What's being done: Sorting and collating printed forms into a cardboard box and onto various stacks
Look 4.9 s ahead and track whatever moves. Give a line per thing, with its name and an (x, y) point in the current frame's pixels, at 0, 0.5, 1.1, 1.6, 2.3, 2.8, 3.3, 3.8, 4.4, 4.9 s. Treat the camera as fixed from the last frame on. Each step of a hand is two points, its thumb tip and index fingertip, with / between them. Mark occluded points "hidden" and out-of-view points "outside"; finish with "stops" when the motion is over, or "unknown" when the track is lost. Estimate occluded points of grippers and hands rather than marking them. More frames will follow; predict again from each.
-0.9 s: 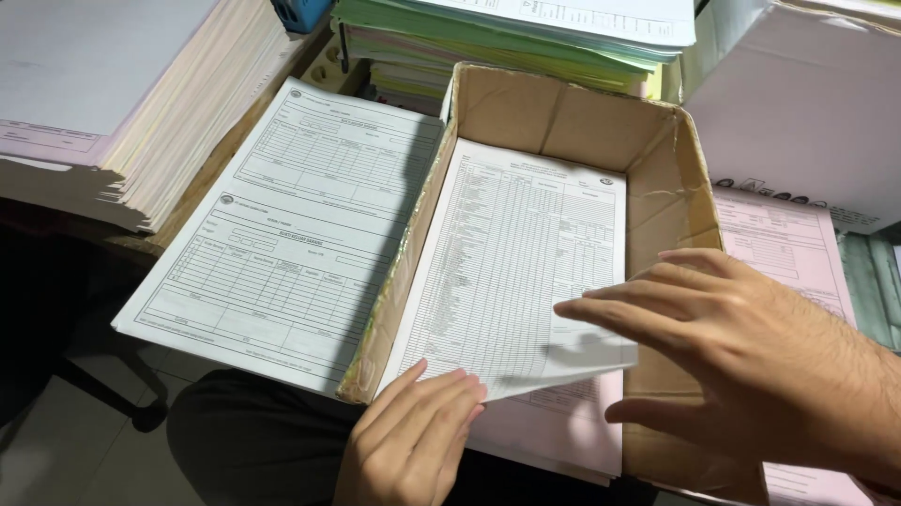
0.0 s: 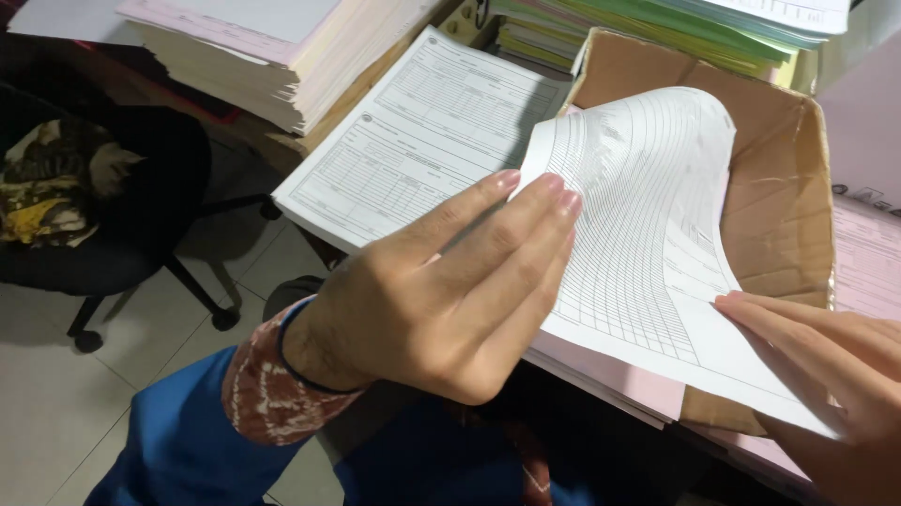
white printed grid form: (641, 242) (429, 165) (406, 211) (424, 188) (430, 178) (424, 179) (425, 184) (417, 156) stops
pink printed grid form: (626, 379) (626, 379) (626, 379) (626, 379) (626, 379) (626, 379) (626, 379) (626, 379) (606, 237) (725, 311)
left hand: (562, 246)/(566, 233) (241, 165)/(290, 167) (217, 226)/(279, 195) (339, 296)/(336, 200) (334, 247)/(332, 173) (323, 245)/(324, 175) (333, 235)/(318, 156) (566, 343)/(573, 300) (554, 307)/(571, 304) unknown
right hand: (759, 352)/(726, 300) (535, 211)/(491, 202) (482, 104)/(476, 84) (507, 75)/(507, 58) (499, 69)/(502, 53) (499, 78)/(500, 56) (495, 72)/(502, 54) (526, 84)/(510, 47) (653, 389)/(630, 317) (860, 467)/(847, 382)

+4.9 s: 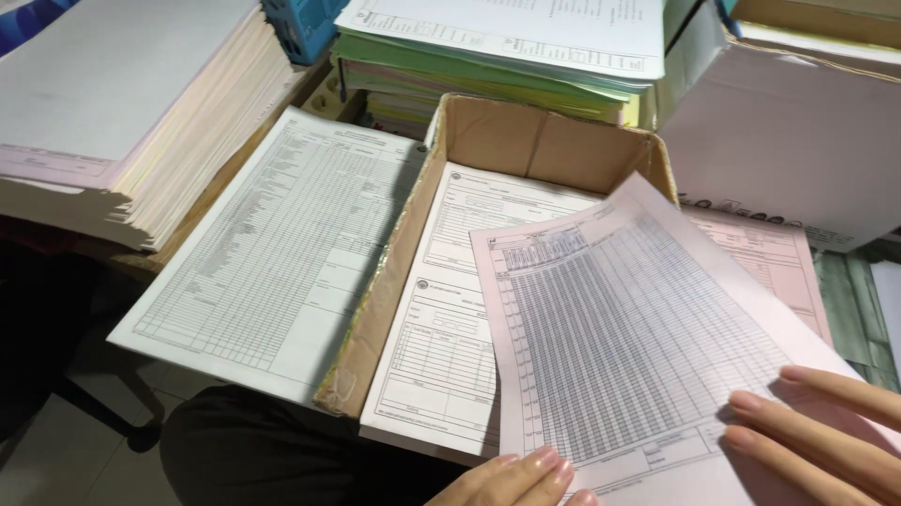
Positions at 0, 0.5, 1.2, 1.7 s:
pink printed grid form: (626, 344) (747, 356) (740, 357) (726, 345)
right hand: outside/(729, 427) outside outside/(852, 486) outside/(822, 470)

